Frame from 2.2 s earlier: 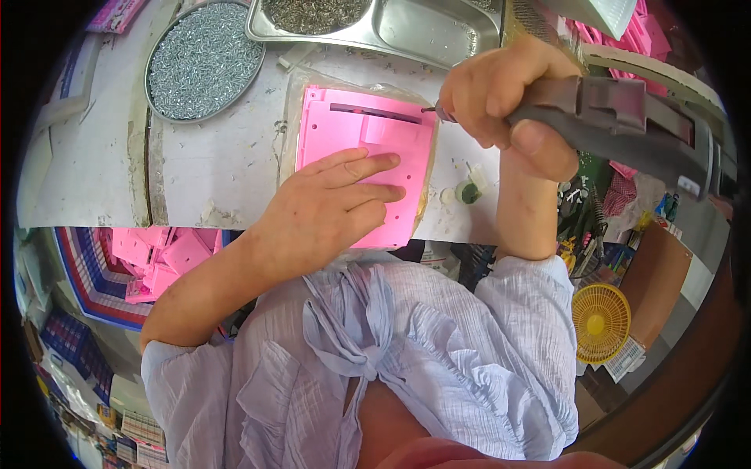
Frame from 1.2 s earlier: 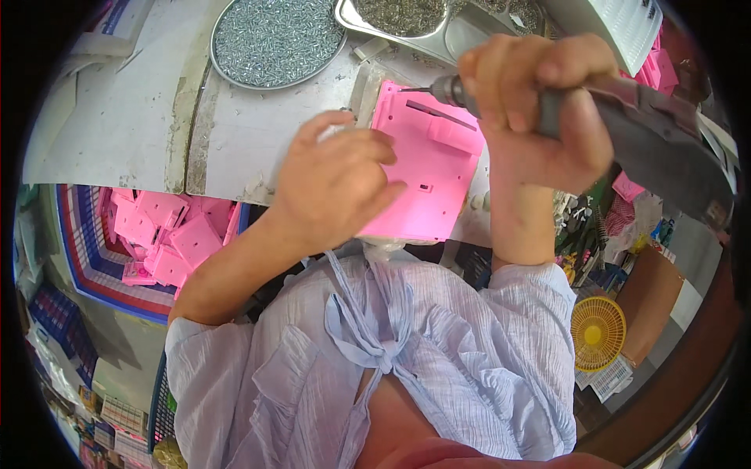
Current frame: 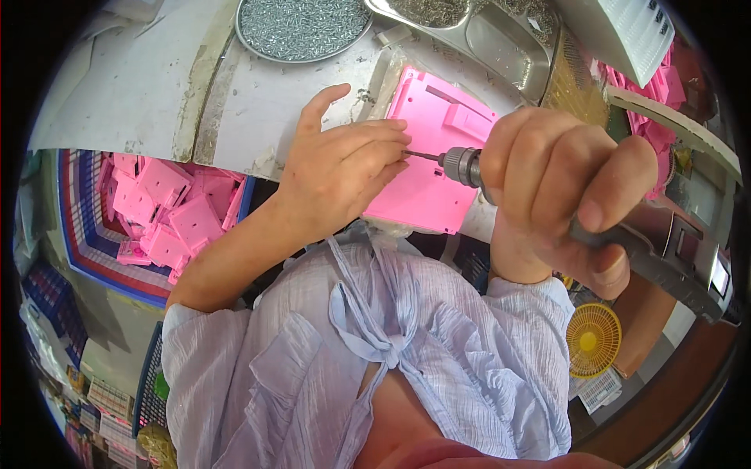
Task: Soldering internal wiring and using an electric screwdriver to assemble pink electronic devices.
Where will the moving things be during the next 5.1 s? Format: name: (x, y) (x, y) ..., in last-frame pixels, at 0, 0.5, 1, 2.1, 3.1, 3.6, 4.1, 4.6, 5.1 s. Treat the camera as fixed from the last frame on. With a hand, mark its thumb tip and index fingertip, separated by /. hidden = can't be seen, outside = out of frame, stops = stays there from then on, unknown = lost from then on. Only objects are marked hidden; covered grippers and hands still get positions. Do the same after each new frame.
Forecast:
gray electric screwdriver: (622, 229) (599, 245) (544, 259) (525, 321) (625, 256) (618, 235) (611, 301) (606, 206) outside
closed pink electronic device: (429, 152) (415, 164) (388, 173) (396, 181) (524, 189) (512, 196) (450, 179) (151, 248) (160, 198)
left hand: (392, 162)/(400, 153) (398, 172)/(396, 163) (304, 11)/(295, 6) (362, 201)/(401, 176) (418, 189)/(449, 167) (416, 185)/(450, 165) (441, 124)/(460, 97) (147, 258)/(149, 270) (169, 219)/(160, 227)
right hand: (611, 297)/(604, 228) (593, 300)/(583, 235) (479, 284)/(474, 214) (473, 349)/(472, 292) (594, 222)/(585, 196) (586, 207)/(572, 181) (599, 298)/(587, 261) (560, 182)/(536, 132) (191, 29)/(204, 12)

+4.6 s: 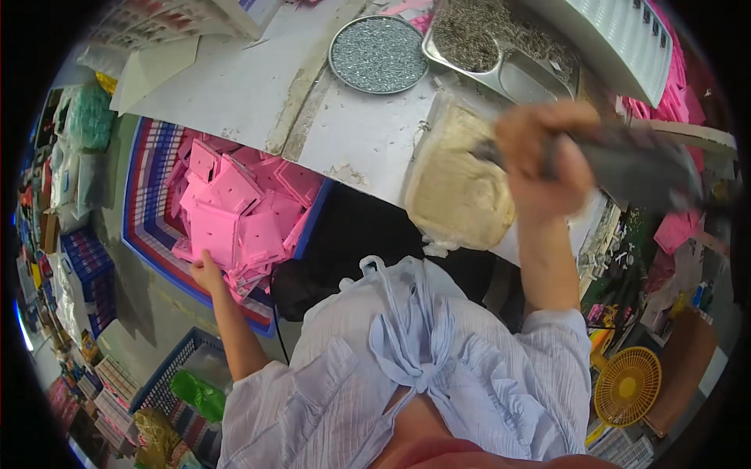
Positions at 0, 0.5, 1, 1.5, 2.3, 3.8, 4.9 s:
gray electric screwdriver: (604, 162) (376, 9) (383, 15) (374, 22) (433, 25) (451, 35) (613, 22)
closed pink electronic device: (215, 234) (233, 197) (227, 194) (227, 194) (227, 194) (227, 194) hidden
left hand: (204, 249)/(203, 261) (234, 223)/(222, 229) (233, 206)/(225, 203) (234, 201)/(230, 196) (242, 180)/(239, 171) (269, 175)/(267, 162) outside
right hand: (566, 149)/(543, 116) (310, 44)/(320, 35) (311, 45)/(320, 36) (308, 46)/(318, 40) (354, 46)/(361, 42) (363, 58)/(374, 52) outside

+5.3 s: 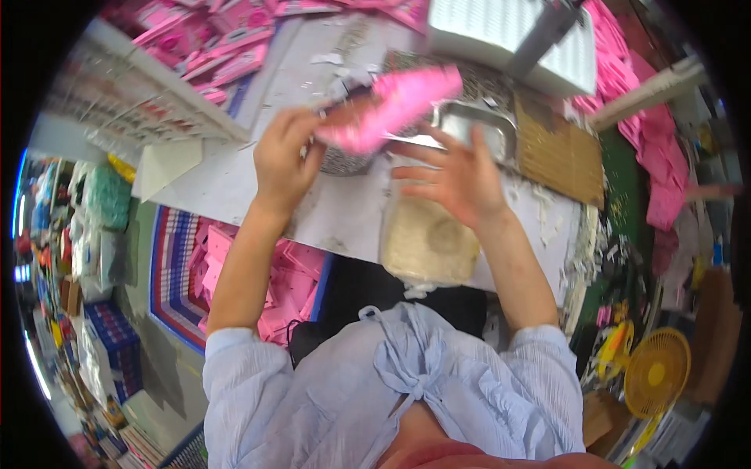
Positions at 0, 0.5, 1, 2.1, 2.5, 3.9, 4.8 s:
open pink device with circuit board: (387, 108) (434, 231) (430, 225) stops
left hand: (319, 133)/(320, 115) (384, 218)/(401, 205) (412, 234)/(422, 218) (432, 234)/(439, 221) (426, 235)/(433, 223) (389, 278)/(395, 272) (389, 282)/(391, 274)
right hand: (479, 123)/(423, 124) (473, 237)/(472, 213) (460, 221)/(464, 215) (453, 221)/(451, 216) (468, 231)/(450, 217) (433, 280)/(427, 252) (512, 187)/(514, 177)

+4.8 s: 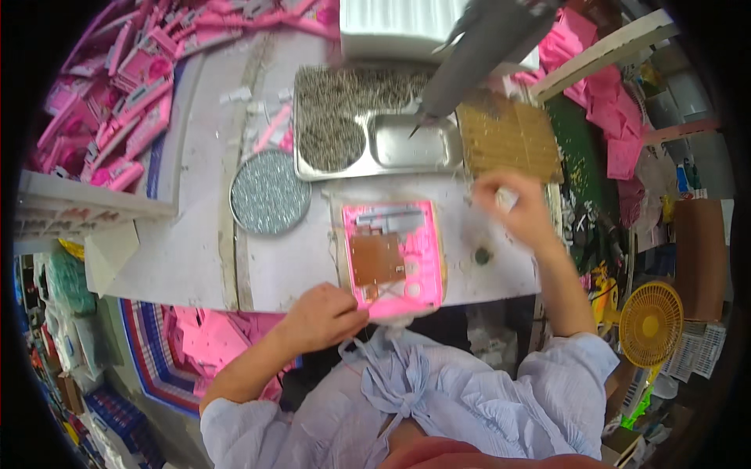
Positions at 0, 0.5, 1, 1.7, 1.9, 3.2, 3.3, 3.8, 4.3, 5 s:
white plastic latch: hidden hidden hidden hidden hidden (482, 213) (462, 229) (453, 257) (501, 264) (505, 260)
left hand: (363, 323)/(363, 317) (364, 330)/(366, 322) (359, 324)/(358, 316) (358, 319)/(360, 309) (354, 323)/(357, 312) (406, 217)/(415, 209) (401, 232)/(411, 224) (400, 257)/(414, 252) (411, 270)/(423, 254) (405, 280)/(411, 270)
right hand: (475, 200)/(474, 186) outside (591, 81)/(592, 74) (417, 297)/(418, 286) (449, 265)/(453, 249) (461, 217)/(461, 200) (444, 233)/(446, 215) (435, 262)/(443, 246) (503, 275)/(481, 248) (514, 274)/(490, 246)

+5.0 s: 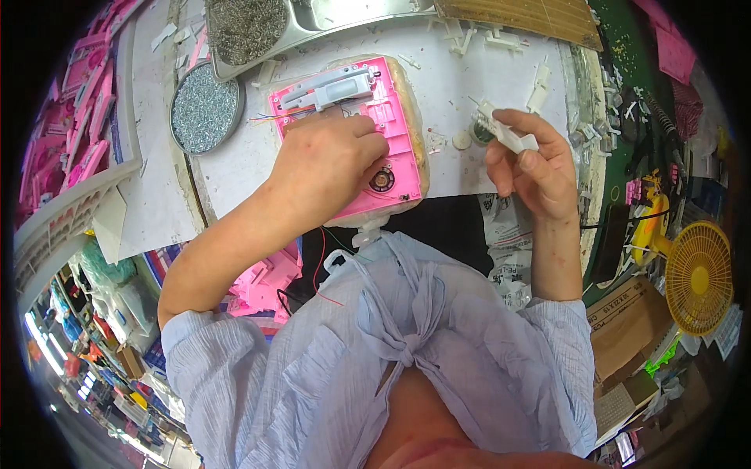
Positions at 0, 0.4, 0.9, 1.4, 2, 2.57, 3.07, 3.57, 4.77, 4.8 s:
white plastic latch: (507, 131) (511, 134) (401, 148) (393, 150) (388, 149) stops
small gray plastic button: hidden hidden hidden hidden hidden (613, 82) (450, 121) (536, 136) (533, 134) (527, 132)
left hand: (373, 166)/(375, 153) (363, 167)/(364, 158) (347, 143)/(345, 136) (362, 171)/(370, 155) (350, 172)/(356, 165) (379, 160)/(386, 135) (444, 142)/(443, 118) outside outside outside
right hand: (525, 155)/(488, 112) (520, 161)/(500, 109) (419, 159)/(406, 139) (393, 158)/(383, 138) (604, 99)/(611, 95) (599, 90)/(604, 71) (477, 125)/(474, 120) (541, 164)/(528, 111) (525, 155)/(530, 116) (520, 153)/(525, 116)

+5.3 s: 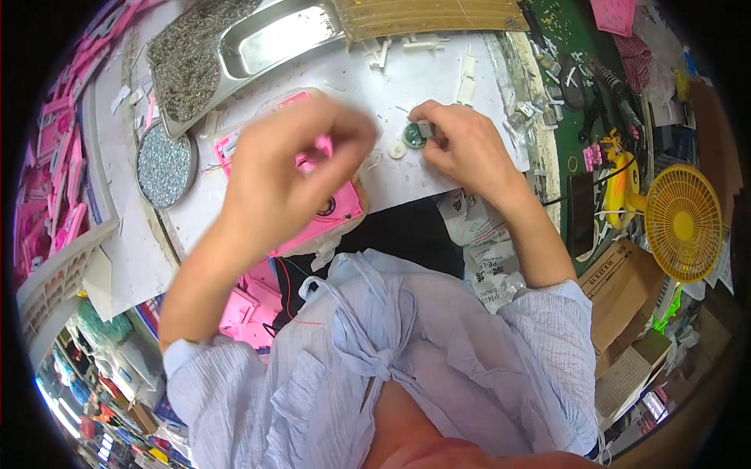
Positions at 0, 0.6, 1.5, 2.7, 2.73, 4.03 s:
small gray plastic button: (424, 128) (333, 199) (328, 216) (328, 165) (329, 163) hidden
left hand: (354, 144)/(366, 133) (330, 220)/(307, 192) (316, 227)/(308, 217) (265, 197)/(259, 190) (265, 197)/(258, 190) (251, 192)/(239, 188)
right hand: (431, 139)/(414, 114) (339, 217)/(316, 181) (348, 226)/(330, 216) (347, 167)/(330, 155) (345, 165)/(329, 150) (272, 162)/(258, 157)

